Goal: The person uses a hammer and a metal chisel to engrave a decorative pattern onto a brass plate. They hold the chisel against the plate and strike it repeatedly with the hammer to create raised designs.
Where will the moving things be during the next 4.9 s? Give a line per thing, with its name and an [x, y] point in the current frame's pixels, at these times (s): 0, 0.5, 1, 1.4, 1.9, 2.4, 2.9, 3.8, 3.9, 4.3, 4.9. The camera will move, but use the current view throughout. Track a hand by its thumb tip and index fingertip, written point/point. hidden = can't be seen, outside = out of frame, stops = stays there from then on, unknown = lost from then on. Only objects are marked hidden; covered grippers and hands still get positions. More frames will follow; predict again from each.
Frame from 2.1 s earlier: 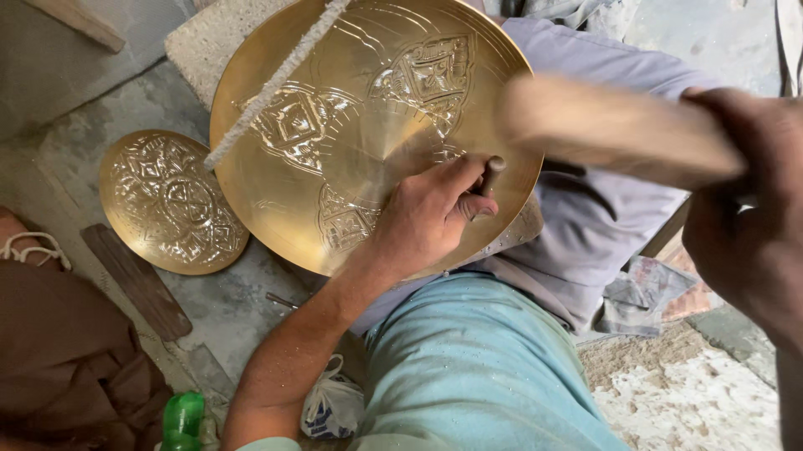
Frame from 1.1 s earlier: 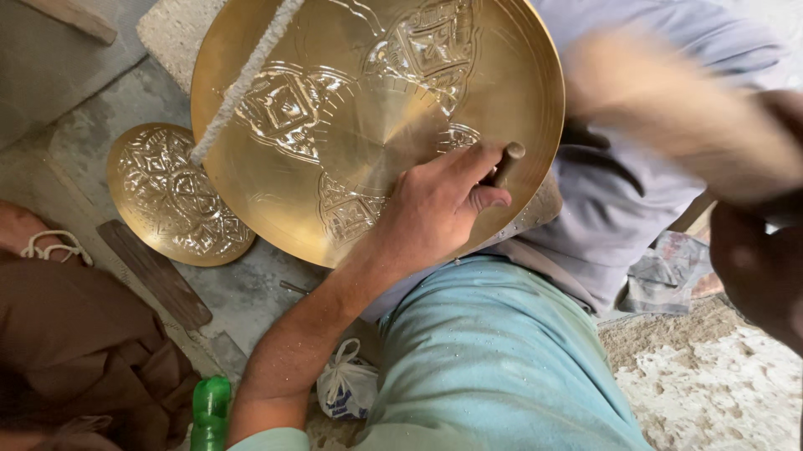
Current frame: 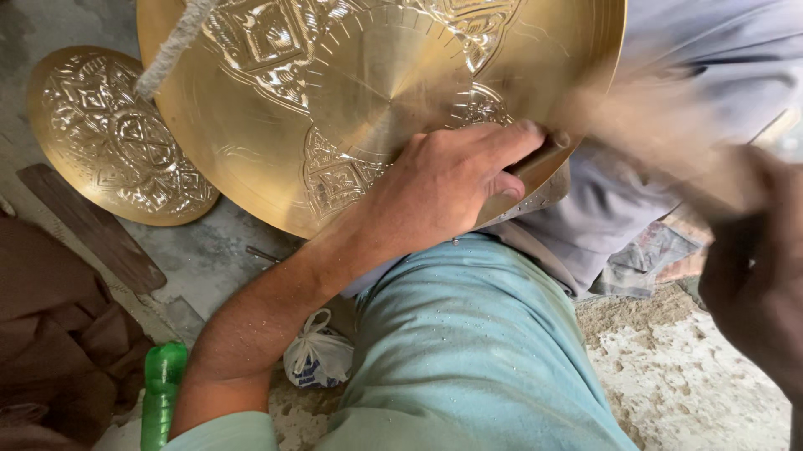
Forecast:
wooden mallet stick: [696, 163] [683, 169] [667, 193] [732, 198] [632, 210] [639, 247] [756, 187] [732, 166] outside [722, 190] outside
metal chisel: [533, 159] [530, 175] [520, 190] [522, 192] [511, 206] [495, 217] [483, 130] [529, 163] [526, 165] [521, 167] [515, 176]
left hand: [517, 185]/[543, 139] [507, 194]/[542, 148] [492, 199]/[535, 157] [490, 201]/[538, 171] [480, 214]/[525, 188] [456, 217]/[504, 207] [501, 173]/[488, 110] [500, 180]/[541, 147] [495, 182]/[537, 150] [501, 190]/[534, 157] [485, 195]/[522, 157]
right hand: [719, 226]/[732, 163] [703, 236]/[716, 186] [698, 228]/[699, 172] [649, 228]/[684, 194] [631, 237]/[666, 185] [613, 277]/[642, 248] [651, 240]/[707, 215] [715, 202]/[774, 136] [717, 206]/[780, 154] [736, 233]/[778, 164] [695, 207]/[759, 171]

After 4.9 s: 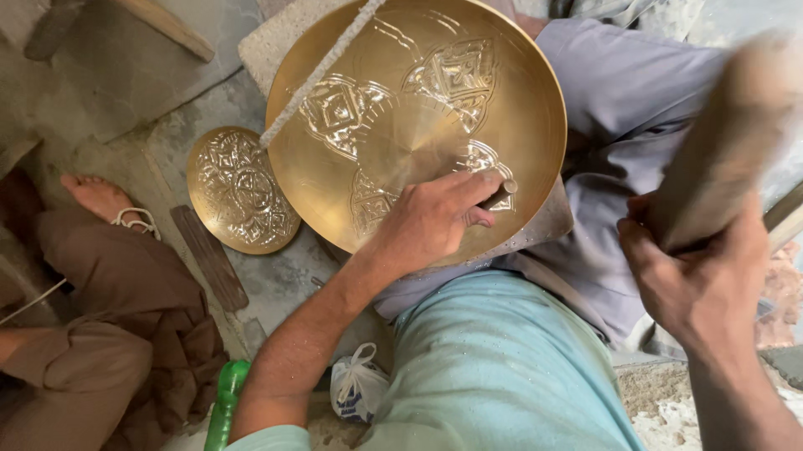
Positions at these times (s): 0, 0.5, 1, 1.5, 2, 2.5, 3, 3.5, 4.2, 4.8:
wooden mallet stick: [715, 169] [670, 205] [678, 232] [663, 229] [737, 161] [509, 115] [762, 130] [760, 131] [514, 113] [618, 93]
metal chisel: [496, 197] [494, 203] [498, 222] [432, 172] [456, 166] [434, 188] [509, 175] [485, 164] [434, 185] [453, 173]
left hand: [476, 212]/[498, 182] [476, 217]/[498, 187] [478, 233]/[509, 204] [457, 194]/[446, 162] [477, 187]/[452, 154] [458, 188]/[434, 175] [498, 194]/[512, 166] [491, 189]/[480, 151] [450, 188]/[428, 173] [471, 185]/[447, 158]
right hand: [632, 214]/[678, 183] [619, 228]/[658, 198] [609, 265]/[639, 232] [628, 264]/[660, 235] [682, 175]/[703, 137] [581, 87]/[519, 72] [717, 192]/[716, 172] [718, 182]/[719, 145] [574, 91]/[526, 78] [650, 124]/[604, 99]

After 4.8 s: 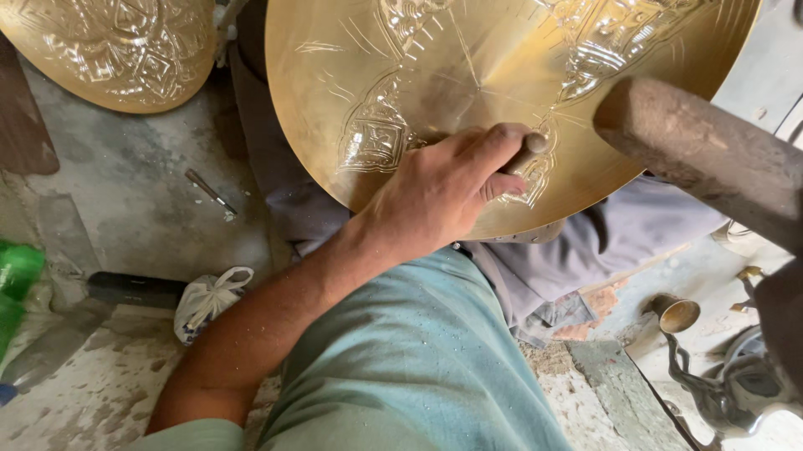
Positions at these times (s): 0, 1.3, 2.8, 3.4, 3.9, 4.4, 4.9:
wooden mallet stick: [734, 163] [734, 175] [745, 196] [662, 110] [701, 197] [768, 147] [637, 153]
metal chisel: [518, 158] [536, 169] [539, 174] [474, 154] [505, 155] [516, 162] [471, 165]
left hand: [529, 181]/[526, 138] [532, 198]/[534, 163] [526, 205]/[540, 163] [494, 177]/[477, 150] [515, 182]/[508, 141] [512, 192]/[519, 152] [495, 180]/[481, 143]
right hand: [741, 209]/[717, 162] [734, 235]/[729, 189] [687, 242]/[704, 221] [717, 151]/[710, 85] [746, 253]/[768, 188] [734, 210]/[723, 152] [731, 188]/[701, 118]

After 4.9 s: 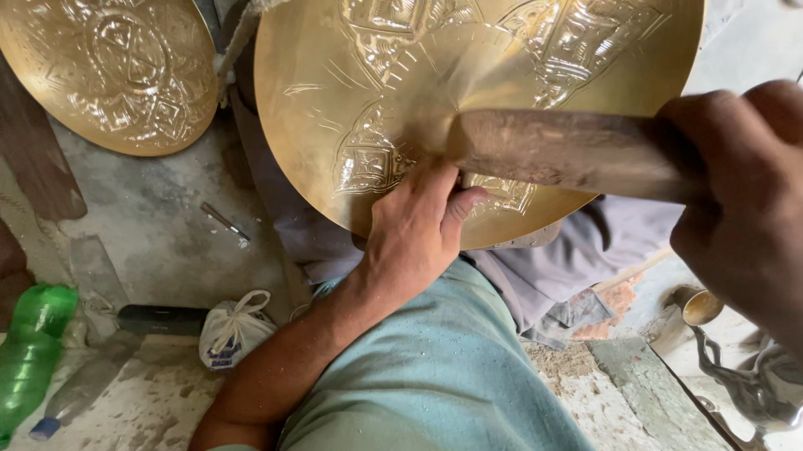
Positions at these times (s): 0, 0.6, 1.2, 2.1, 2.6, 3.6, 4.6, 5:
wooden mallet stick: [615, 155] [630, 246] [676, 244] [643, 153] [644, 150] [698, 136] [706, 261] [644, 176]
metal chisel: [459, 179] [534, 211] [513, 170] [475, 172] [471, 170] [474, 173] [515, 195] [483, 175]
left hand: [484, 192]/[467, 158] [506, 217]/[536, 200] [516, 205]/[513, 170] [478, 196]/[473, 164] [482, 199]/[472, 162] [484, 202]/[476, 163] [493, 217]/[512, 185] [481, 205]/[482, 174]
right hand: [710, 181]/[670, 119] [652, 283]/[663, 241] [676, 283]/[706, 248] [695, 193]/[681, 131] [706, 206]/[692, 152] [685, 209]/[684, 150] [630, 277]/[670, 236] [658, 211]/[662, 157]

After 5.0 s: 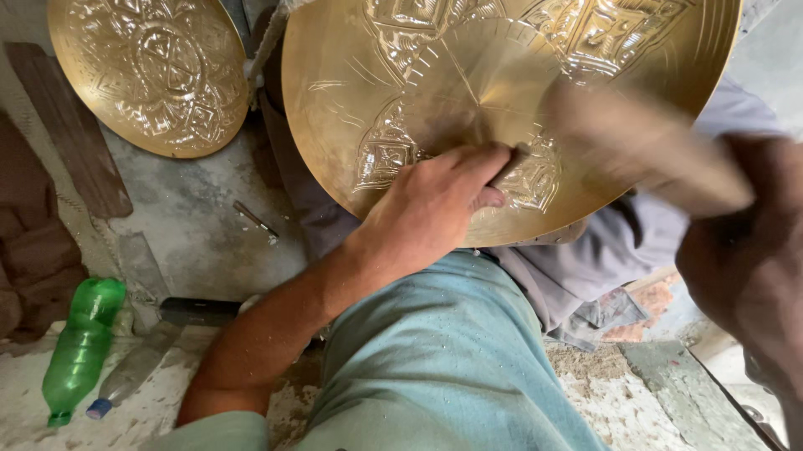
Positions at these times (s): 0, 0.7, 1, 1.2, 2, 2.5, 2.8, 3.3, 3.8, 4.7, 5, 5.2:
wooden mallet stick: [678, 163] [719, 212] [713, 157] [727, 125] [633, 274] [642, 214] [697, 128] [752, 243] [691, 276] [643, 285] [671, 288] [633, 275]
metal chisel: [506, 167] [515, 170] [501, 169] [489, 165] [516, 180] [518, 186] [487, 166] [503, 148] [574, 237] [559, 214] stops
left hand: [503, 196]/[505, 165] [505, 199]/[512, 160] [501, 198]/[500, 162] [499, 199]/[488, 160] [500, 209]/[527, 185] [496, 211]/[514, 175] [488, 198]/[490, 154] [515, 185]/[509, 138] [549, 237]/[603, 233] [540, 231]/[568, 210] [544, 240]/[572, 211] [546, 242]/[572, 207]
right hand: [694, 199]/[697, 142] [741, 260]/[755, 220] [696, 215]/[729, 162] [708, 214]/[690, 146] [628, 301]/[664, 272] [660, 252]/[691, 217] [660, 199]/[673, 147] [670, 269]/[728, 242] [604, 287]/[668, 273] [632, 318]/[680, 277] [649, 330]/[693, 289] [632, 315]/[674, 277]

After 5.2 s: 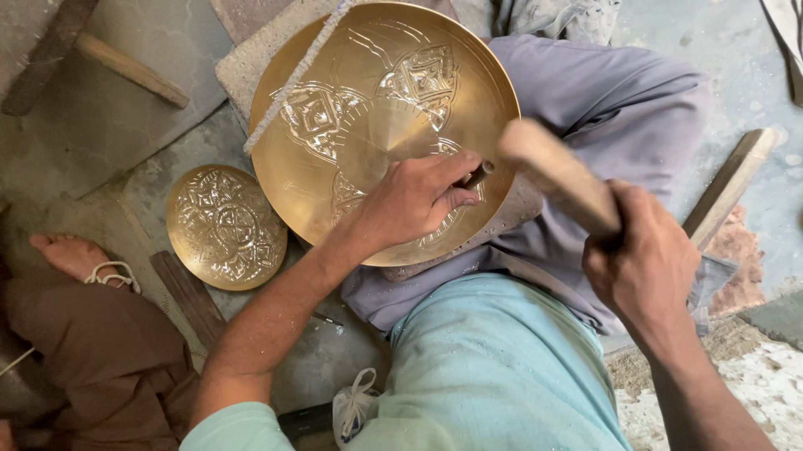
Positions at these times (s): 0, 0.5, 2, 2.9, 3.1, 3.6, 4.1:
wooden mallet stick: [583, 198] [595, 202] [563, 221] [562, 198] [558, 210] [609, 203] [644, 294]
metal chisel: [474, 178] [490, 189] [482, 207] [448, 187] [449, 191] [469, 191] [489, 242]
left hand: [475, 200]/[475, 166] [480, 207]/[502, 180] [463, 212]/[500, 192] [449, 201]/[458, 168] [451, 204]/[461, 171] [464, 210]/[473, 174] [457, 234]/[493, 231]
right hand: [608, 232]/[613, 182] [582, 233]/[609, 198] [575, 243]/[596, 223] [579, 221]/[585, 174] [580, 235]/[593, 189] [581, 232]/[604, 209] [545, 247]/[574, 240]

